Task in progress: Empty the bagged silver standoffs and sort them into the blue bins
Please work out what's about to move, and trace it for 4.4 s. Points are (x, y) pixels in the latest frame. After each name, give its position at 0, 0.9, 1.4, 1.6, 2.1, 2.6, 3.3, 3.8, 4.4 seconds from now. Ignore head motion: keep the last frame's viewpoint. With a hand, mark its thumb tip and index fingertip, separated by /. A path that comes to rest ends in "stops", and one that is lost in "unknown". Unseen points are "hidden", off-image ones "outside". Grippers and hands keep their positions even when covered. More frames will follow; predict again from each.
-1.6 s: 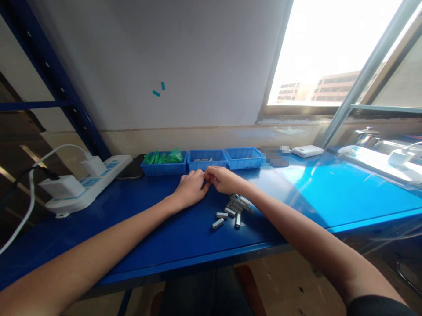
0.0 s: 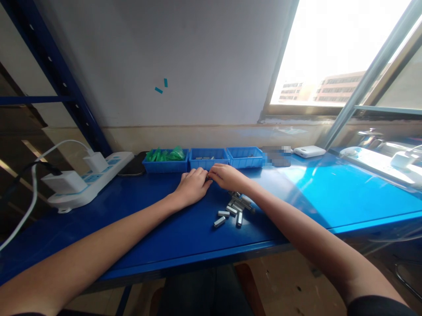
bunch of small silver standoffs: (237, 191) (237, 191) (237, 191) (237, 191) (227, 184) (209, 186) stops
left hand: (211, 181)/(207, 180) (210, 173)/(210, 182) (215, 182)/(213, 183) (215, 182)/(214, 183) (216, 184)/(215, 183) (206, 169)/(206, 170) (190, 181)/(193, 180) (195, 182)/(196, 181) (201, 178)/(201, 178)
right hand: (208, 175)/(210, 179) (213, 176)/(208, 175) (235, 150)/(237, 153) (243, 145)/(244, 145) (221, 193)/(223, 186) (204, 175)/(206, 179) (206, 163)/(207, 173) (206, 171)/(205, 176) (201, 177)/(202, 177)

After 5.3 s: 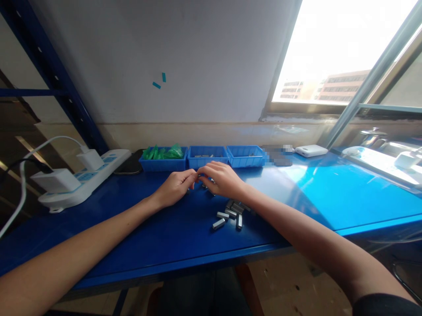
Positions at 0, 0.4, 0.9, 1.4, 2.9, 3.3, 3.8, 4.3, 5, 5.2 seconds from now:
small silver standoff: (194, 190) (194, 190) (196, 185) (198, 180) (199, 179) (200, 179) (198, 177) hidden hidden hidden
left hand: (198, 174)/(194, 188) (189, 182)/(189, 185) (200, 183)/(194, 188) (202, 182)/(199, 174) (201, 181)/(198, 189) (202, 183)/(201, 184) (200, 179)/(194, 191) (202, 189)/(205, 185) (202, 183)/(195, 168) (202, 181)/(200, 172)
right hand: (200, 179)/(198, 177) (238, 143)/(241, 144) (206, 176)/(206, 176) (202, 185)/(199, 185) (204, 184)/(199, 180) (201, 179)/(202, 180) (200, 185)/(199, 179) (238, 145)/(240, 141) (203, 187)/(198, 185) (201, 185)/(201, 184)

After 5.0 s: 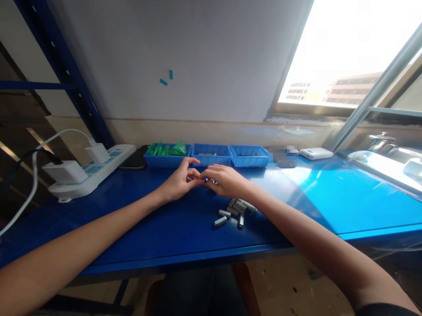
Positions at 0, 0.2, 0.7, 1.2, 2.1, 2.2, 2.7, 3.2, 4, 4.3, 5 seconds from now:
small silver standoff: hidden hidden hidden hidden hidden hidden hidden hidden (207, 185) (206, 181) (203, 173)
left hand: (205, 181)/(199, 165) (205, 178)/(203, 170) (204, 181)/(203, 178) (204, 179)/(204, 182) (204, 175)/(199, 175) (205, 175)/(200, 175) (204, 179)/(204, 171) (200, 168)/(199, 182) (204, 187)/(209, 181) (204, 183)/(205, 181) (205, 180)/(204, 174)
right hand: (206, 184)/(201, 182) (204, 182)/(204, 181) (204, 178)/(206, 180) (207, 176)/(203, 175) (203, 186)/(201, 179) (204, 182)/(203, 179) (204, 175)/(208, 179) (203, 179)/(201, 174) (237, 150)/(238, 148) (207, 176)/(206, 172) (204, 174)/(208, 179)

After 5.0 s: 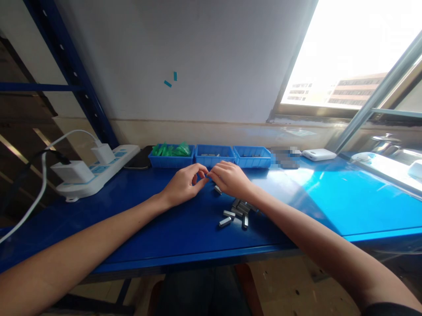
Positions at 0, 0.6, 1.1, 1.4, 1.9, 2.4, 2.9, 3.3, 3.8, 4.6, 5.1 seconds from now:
small silver standoff: hidden hidden hidden (209, 180) (206, 172) (210, 173) (206, 172) hidden hidden hidden hidden
left hand: (209, 181)/(208, 175) (208, 173)/(207, 182) (209, 185)/(212, 181) (207, 186)/(211, 183) (206, 173)/(201, 172) (212, 178)/(209, 176) (208, 170)/(209, 179) (212, 188)/(222, 184) (209, 176)/(204, 170) (212, 177)/(209, 174) (207, 168)/(209, 176)
right hand: (208, 174)/(212, 179) (209, 175)/(207, 175) (249, 148)/(249, 147) (212, 174)/(211, 172) (209, 178)/(207, 176) (209, 174)/(211, 175) (209, 176)/(208, 175) (248, 145)/(251, 142) (207, 180)/(206, 175) (210, 173)/(214, 177) (208, 176)/(207, 174)

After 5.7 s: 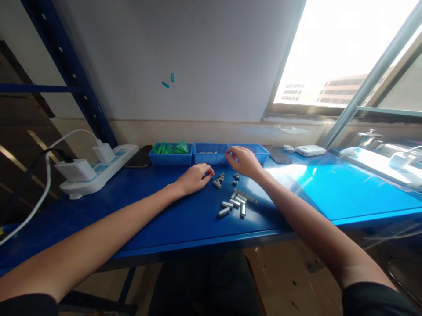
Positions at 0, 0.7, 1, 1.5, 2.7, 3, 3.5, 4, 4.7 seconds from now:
small silver standoff: (212, 175) (211, 166) (210, 163) (209, 165) hidden hidden hidden hidden hidden
long silver hex standoff: (217, 184) (217, 184) (217, 184) (217, 184) (217, 184) (217, 184) (217, 184) (216, 186) (207, 167)
left hand: (212, 177)/(214, 177) (212, 169)/(211, 165) (210, 164)/(208, 168) (209, 162)/(209, 175) (208, 166)/(208, 164) (212, 171)/(210, 168) (210, 164)/(207, 174) (216, 187)/(216, 186) (206, 163)/(206, 174)
right hand: (226, 156)/(226, 156) (212, 165)/(215, 170) (212, 166)/(209, 162) (211, 168)/(209, 166) (212, 167)/(214, 170) (212, 166)/(215, 172) (210, 169)/(208, 167) (247, 143)/(251, 142) (210, 168)/(210, 169)

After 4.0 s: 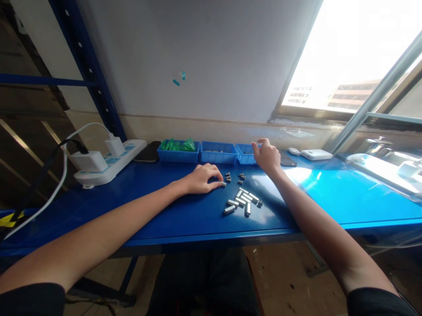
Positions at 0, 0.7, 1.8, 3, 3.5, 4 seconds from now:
long silver hex standoff: (223, 184) (215, 165) hidden hidden hidden hidden
small silver standoff: hidden hidden (228, 175) (216, 165) stops
left hand: (222, 185)/(223, 184) (214, 161)/(213, 172) (227, 186)/(235, 180) (217, 165)/(214, 163) (219, 171)/(217, 172) (217, 166)/(215, 175)
right hand: (255, 143)/(258, 143) (217, 166)/(217, 167) (235, 147)/(238, 143) (217, 170)/(215, 168) (217, 168)/(221, 172) (220, 170)/(218, 171)

